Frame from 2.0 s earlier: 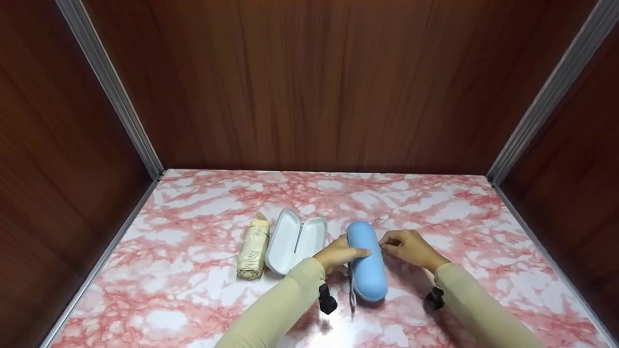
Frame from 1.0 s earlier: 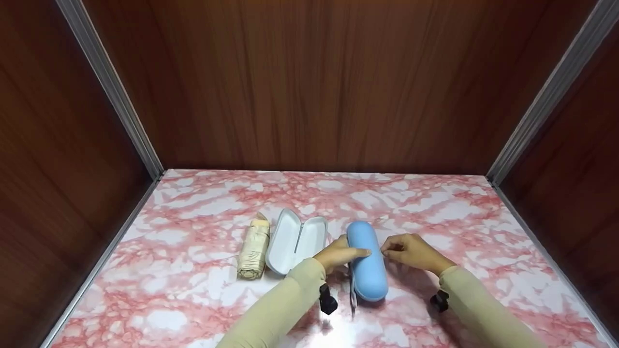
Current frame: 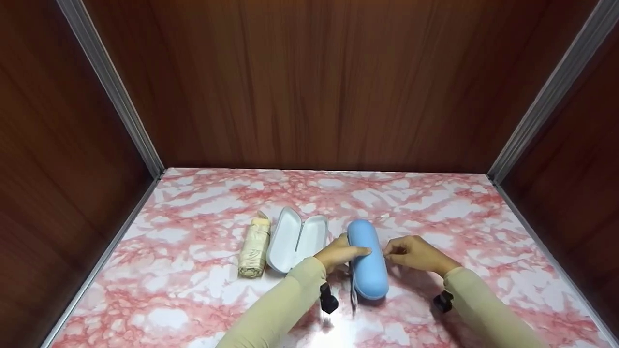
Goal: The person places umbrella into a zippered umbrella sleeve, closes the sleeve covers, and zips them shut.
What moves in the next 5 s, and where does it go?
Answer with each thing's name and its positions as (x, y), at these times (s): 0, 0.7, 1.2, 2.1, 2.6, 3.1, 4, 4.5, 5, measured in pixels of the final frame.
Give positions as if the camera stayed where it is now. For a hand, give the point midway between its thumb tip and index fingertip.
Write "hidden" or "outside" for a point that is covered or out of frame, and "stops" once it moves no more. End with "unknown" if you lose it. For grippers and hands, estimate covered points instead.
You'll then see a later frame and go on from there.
right hand: (390, 255) (392, 260) (395, 267) (396, 274) (396, 272) (390, 267) (396, 275) (395, 282) (391, 286)

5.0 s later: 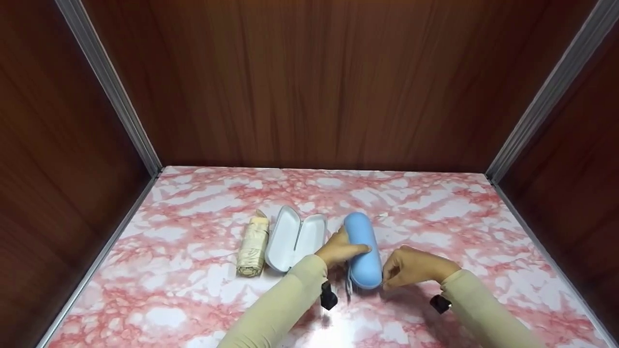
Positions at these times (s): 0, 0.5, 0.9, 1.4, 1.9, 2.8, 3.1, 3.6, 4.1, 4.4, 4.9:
left hand: (365, 231) (365, 232) (366, 232) (364, 231) (365, 231) (366, 233) (365, 233) (369, 244) (366, 259) (377, 274) (383, 284)
right hand: (390, 285) (389, 286) (384, 290) (389, 278) (381, 248) (370, 233) stops

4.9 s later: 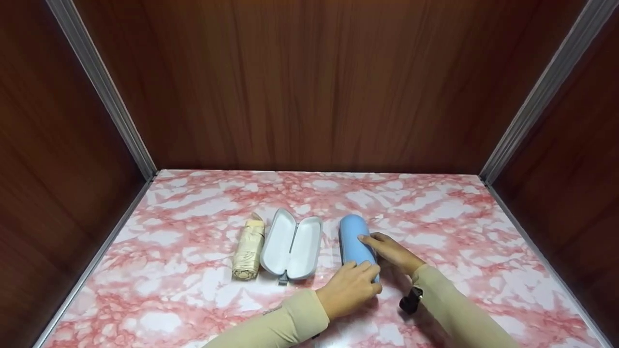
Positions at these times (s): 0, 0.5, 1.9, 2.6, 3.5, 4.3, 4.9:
left hand: (378, 285) (377, 288) (367, 289) (367, 292) (361, 290) (352, 282) (347, 277)

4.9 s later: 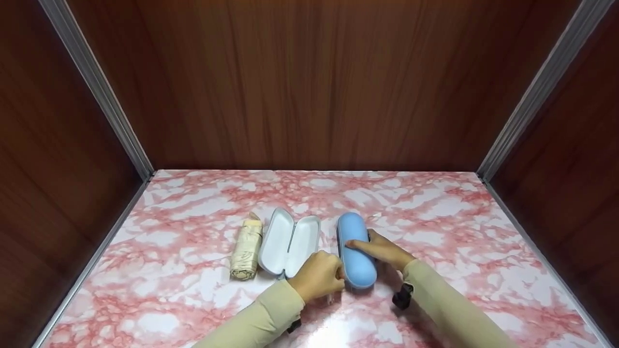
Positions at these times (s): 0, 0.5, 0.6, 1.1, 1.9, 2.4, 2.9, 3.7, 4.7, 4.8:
left hand: (345, 276) (344, 270) (343, 270) (343, 266) (341, 265) (341, 264) (341, 267) (329, 253) (298, 239) (296, 236)
right hand: (359, 234) (359, 234) (359, 234) (359, 234) (359, 234) (359, 235) (361, 231) (367, 224) (368, 221) (366, 219)

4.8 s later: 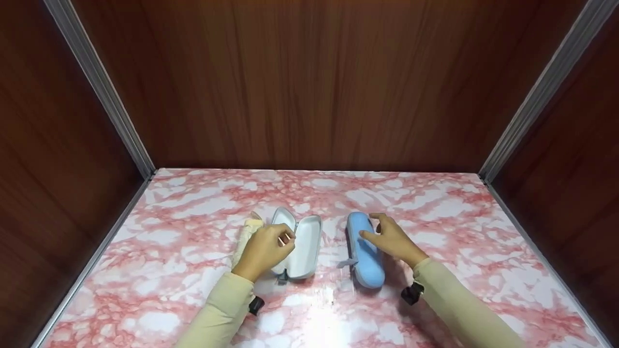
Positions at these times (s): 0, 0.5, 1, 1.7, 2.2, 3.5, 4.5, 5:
left hand: (298, 236) (288, 231) (279, 224) (274, 228) (273, 229) (276, 246) (253, 235) (254, 245)
right hand: (368, 219) (339, 210) (318, 213) (326, 225) (322, 231) (315, 228) stops

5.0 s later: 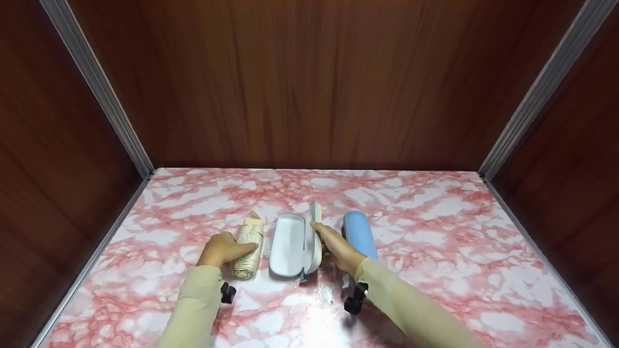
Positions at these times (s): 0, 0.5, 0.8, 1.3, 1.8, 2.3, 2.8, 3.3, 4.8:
folded beige umbrella: (248, 248) (251, 248) (252, 247) (252, 247) (253, 239) (271, 237) (284, 243) stops
left hand: (252, 245) (256, 244) (259, 244) (257, 240) (259, 231) (275, 231) (288, 235) (291, 234) (287, 232)

